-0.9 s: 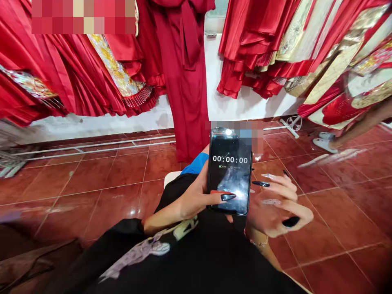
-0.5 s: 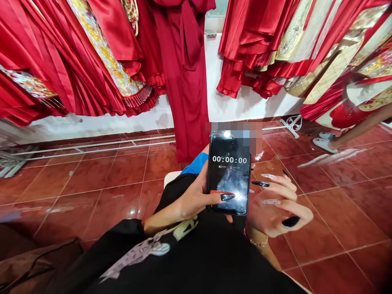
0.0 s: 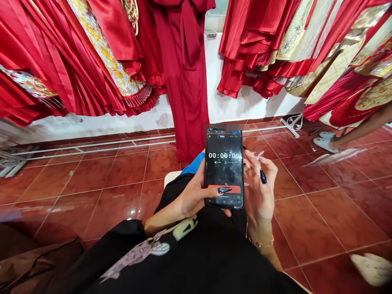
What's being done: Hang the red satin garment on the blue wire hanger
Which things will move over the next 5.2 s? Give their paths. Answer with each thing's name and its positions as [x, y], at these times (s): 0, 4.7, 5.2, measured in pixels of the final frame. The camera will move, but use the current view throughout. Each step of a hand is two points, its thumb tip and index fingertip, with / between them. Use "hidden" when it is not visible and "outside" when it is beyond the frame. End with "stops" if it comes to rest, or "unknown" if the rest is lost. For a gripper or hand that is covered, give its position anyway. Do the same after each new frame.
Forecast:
black smartphone: [225, 167] outside outside
red satin dress with bow: [187, 73] [187, 73] [180, 48]
left hand: [229, 191]/[216, 148] outside outside
right hand: [257, 175]/[261, 161] outside/[220, 10] outside

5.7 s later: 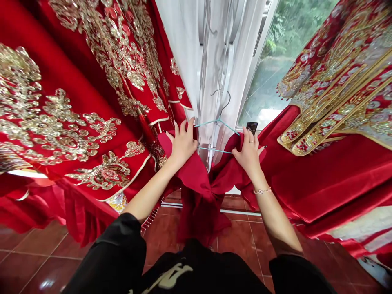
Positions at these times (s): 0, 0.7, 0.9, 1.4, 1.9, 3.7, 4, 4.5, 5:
red satin dress with bow: [205, 189] [208, 191] [209, 192] [209, 193] [213, 185] [201, 231] [196, 233] [193, 241] [200, 235]
left hand: [190, 141]/[194, 119] [182, 140]/[185, 126] [179, 142]/[185, 127] [176, 137]/[180, 126] [171, 133]/[177, 131] [171, 218]/[174, 212] [202, 220]/[205, 211] [209, 223]/[199, 230] [195, 209]/[199, 213]

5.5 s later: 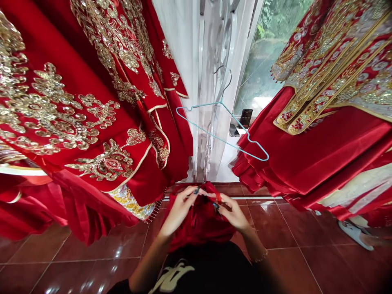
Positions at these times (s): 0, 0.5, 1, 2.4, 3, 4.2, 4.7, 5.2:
red satin dress with bow: [201, 219] [208, 208] [203, 203] [199, 198] [208, 190] [205, 195] [206, 187] [206, 183]
blue wire hanger: [217, 121] [217, 121] [216, 119] [224, 126] [217, 123] [217, 123] [221, 125] [218, 123]
left hand: [198, 191]/[201, 192] [156, 197]/[138, 194] [161, 197]/[138, 197] [177, 109]/[176, 86] [183, 182]/[184, 185] [162, 175]/[171, 173] [162, 128]/[160, 126] [172, 115]/[171, 115]
right hand: [216, 204]/[209, 194] [274, 175]/[273, 160] [255, 143]/[246, 140] [262, 134]/[259, 135] [265, 157]/[262, 154] [262, 164]/[279, 144] [271, 143]/[302, 125] [258, 132]/[272, 102]

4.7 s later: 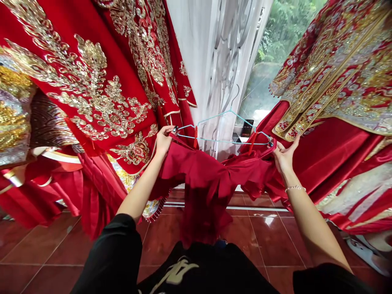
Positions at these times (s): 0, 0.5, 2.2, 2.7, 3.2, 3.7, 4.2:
red satin dress with bow: [211, 184] [211, 179] [212, 176] [212, 175] [213, 169] [221, 146] [225, 142]
left hand: [177, 130]/[175, 128] [186, 119]/[185, 119] [189, 118]/[185, 115] [199, 124]/[200, 122] [197, 127]/[199, 129] [193, 126]/[194, 130] [192, 126]/[194, 131]
right hand: [270, 147]/[296, 133] [258, 136]/[269, 112] [259, 135]/[251, 135] [263, 133]/[257, 135] [268, 114]/[269, 103] unknown

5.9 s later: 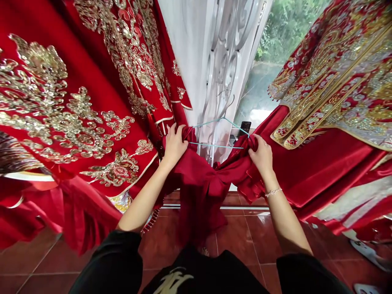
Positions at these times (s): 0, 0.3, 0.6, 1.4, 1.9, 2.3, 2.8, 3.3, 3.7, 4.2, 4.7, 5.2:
red satin dress with bow: [207, 184] [209, 184] [209, 185] [216, 184] [216, 183] [215, 190] [211, 191] [210, 193] [213, 211] [221, 216] [220, 217] [216, 217]
left hand: [184, 142]/[186, 126] [186, 143]/[187, 127] [184, 142]/[186, 126] [169, 134]/[177, 135] [167, 133]/[170, 133] [164, 151]/[170, 143] [164, 154]/[168, 147] [168, 166]/[174, 160] [168, 198]/[178, 191] [179, 202]/[179, 203] [190, 209]/[191, 208] [229, 207]/[225, 200]
right hand: [251, 150]/[252, 135] [248, 149]/[253, 134] [248, 150]/[255, 135] [267, 143]/[264, 143] [267, 143]/[266, 143] [264, 147]/[268, 146] [256, 149]/[252, 145] [267, 159]/[271, 159] [256, 182]/[264, 173] [263, 191]/[272, 181] [254, 196]/[257, 188] [243, 200]/[246, 192]

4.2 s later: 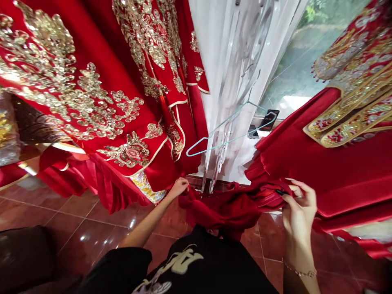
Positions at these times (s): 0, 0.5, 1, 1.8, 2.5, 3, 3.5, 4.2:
red satin dress with bow: [227, 208] [225, 208] [221, 208] [200, 201] [222, 203] [233, 194] [227, 191] [208, 190]
blue wire hanger: [238, 123] [238, 123] [238, 123] [238, 123] [238, 123] [238, 123] [235, 123] [243, 129]
left hand: [188, 187]/[187, 188] [197, 196]/[198, 194] [237, 201]/[233, 193] [220, 190]/[216, 194] [234, 196]/[229, 199] [185, 179]/[188, 178] [184, 182]/[186, 178] [167, 118]/[179, 123]
right hand: [280, 192]/[294, 182] [267, 195]/[273, 187] [253, 197]/[259, 189] [230, 201]/[224, 191] [238, 197]/[236, 193] [291, 160]/[296, 151] [269, 146]/[266, 137] [285, 139]/[281, 134]

